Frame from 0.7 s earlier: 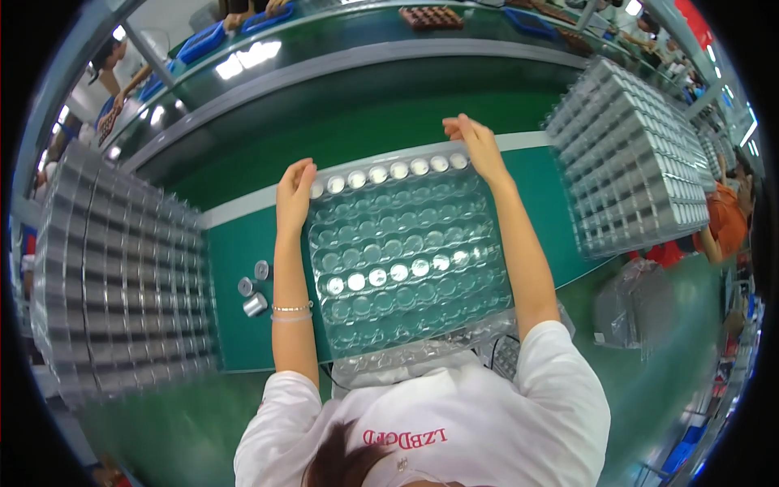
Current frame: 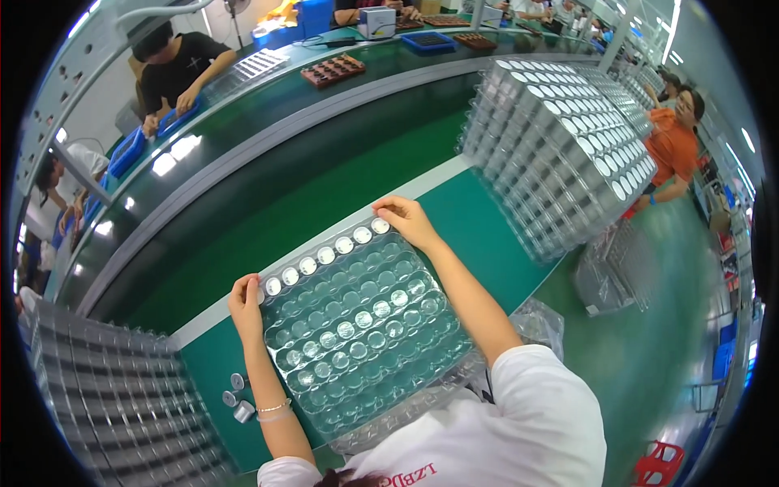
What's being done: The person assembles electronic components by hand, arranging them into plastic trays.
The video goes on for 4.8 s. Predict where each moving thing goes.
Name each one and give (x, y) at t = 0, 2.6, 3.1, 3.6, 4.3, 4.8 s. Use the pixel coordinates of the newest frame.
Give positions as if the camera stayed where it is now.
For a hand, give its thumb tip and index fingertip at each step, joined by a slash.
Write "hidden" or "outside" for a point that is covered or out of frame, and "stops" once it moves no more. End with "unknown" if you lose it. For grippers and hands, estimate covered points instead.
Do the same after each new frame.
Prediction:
right hand: (380, 211)/(374, 208) (395, 198)/(386, 197) (393, 197)/(384, 196) unknown

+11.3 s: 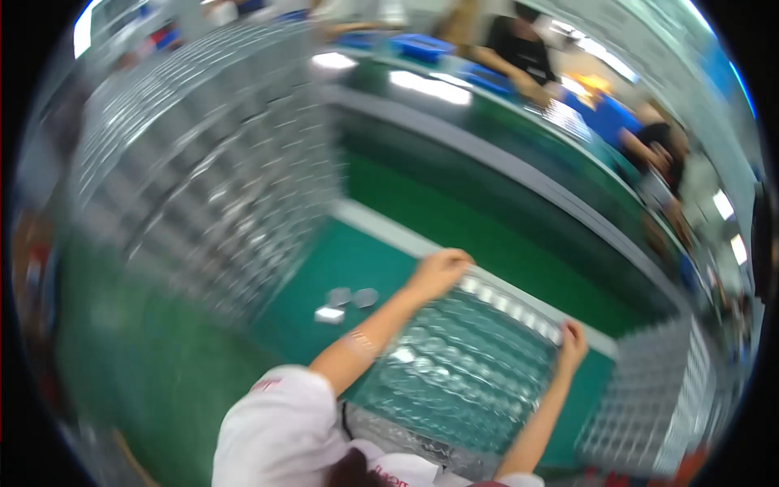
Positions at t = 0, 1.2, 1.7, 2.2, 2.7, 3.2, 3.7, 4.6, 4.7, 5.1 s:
left hand: (462, 263)/(462, 262) (442, 248)/(443, 249) (442, 253)/(443, 256) (445, 258)/(446, 260) stops

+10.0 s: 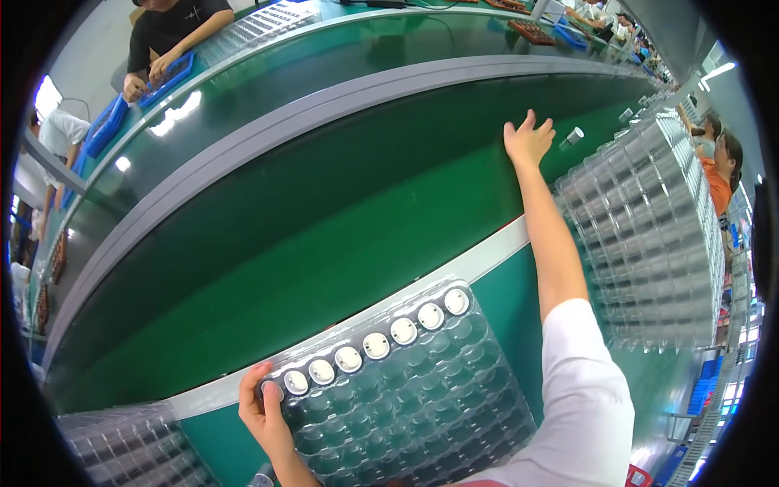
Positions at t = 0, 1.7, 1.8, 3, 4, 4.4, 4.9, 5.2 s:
silver cylindrical component with white end: (571, 139) (338, 450) (330, 450) (344, 443) (353, 433) (351, 433) (251, 456) (276, 420)
left hand: (270, 386)/(265, 369) (348, 424)/(322, 413) (348, 427)/(324, 417) (350, 429)/(326, 409) (361, 430)/(344, 425) (366, 435)/(335, 423) (265, 439)/(224, 416) (289, 415)/(266, 399)
right hand: (514, 124)/(533, 110) (364, 430)/(333, 399) (362, 435)/(329, 407) (376, 433)/(341, 409) (377, 412)/(336, 405) (372, 413)/(339, 399) (362, 422)/(342, 404) (360, 417)/(343, 403)

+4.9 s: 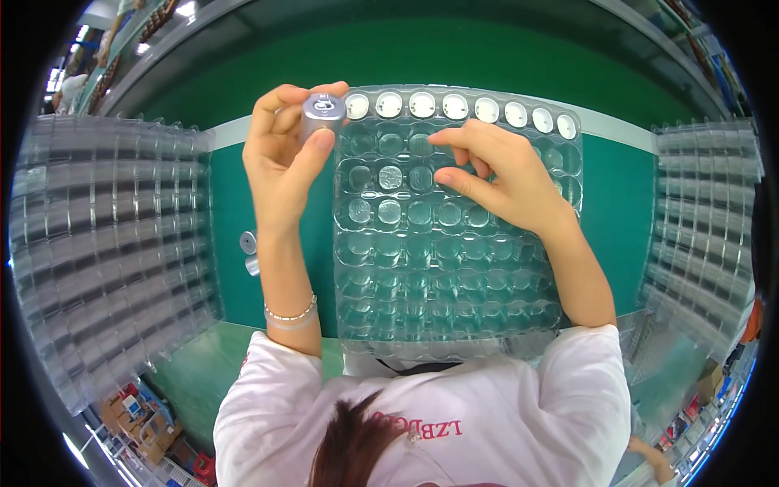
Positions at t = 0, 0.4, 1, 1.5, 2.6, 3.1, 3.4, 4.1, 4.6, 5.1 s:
silver cylindrical component with white end: (321, 118) (350, 137) stops
bunch of three silver cylinders: (251, 252) (251, 252) (251, 252) (249, 219) hidden hidden hidden hidden hidden hidden
left hand: (336, 133)/(310, 87) (361, 149)/(348, 122) (306, 277)/(245, 225) (278, 189)/(254, 190) unknown
right hand: (444, 178)/(438, 143) (443, 172)/(437, 146) (446, 172)/(440, 157) (441, 180)/(436, 164) (436, 175)/(431, 161) (434, 175)/(432, 164) (436, 175)/(433, 164) (439, 173)/(437, 162) (557, 88)/(554, 81) (559, 93)/(552, 88)

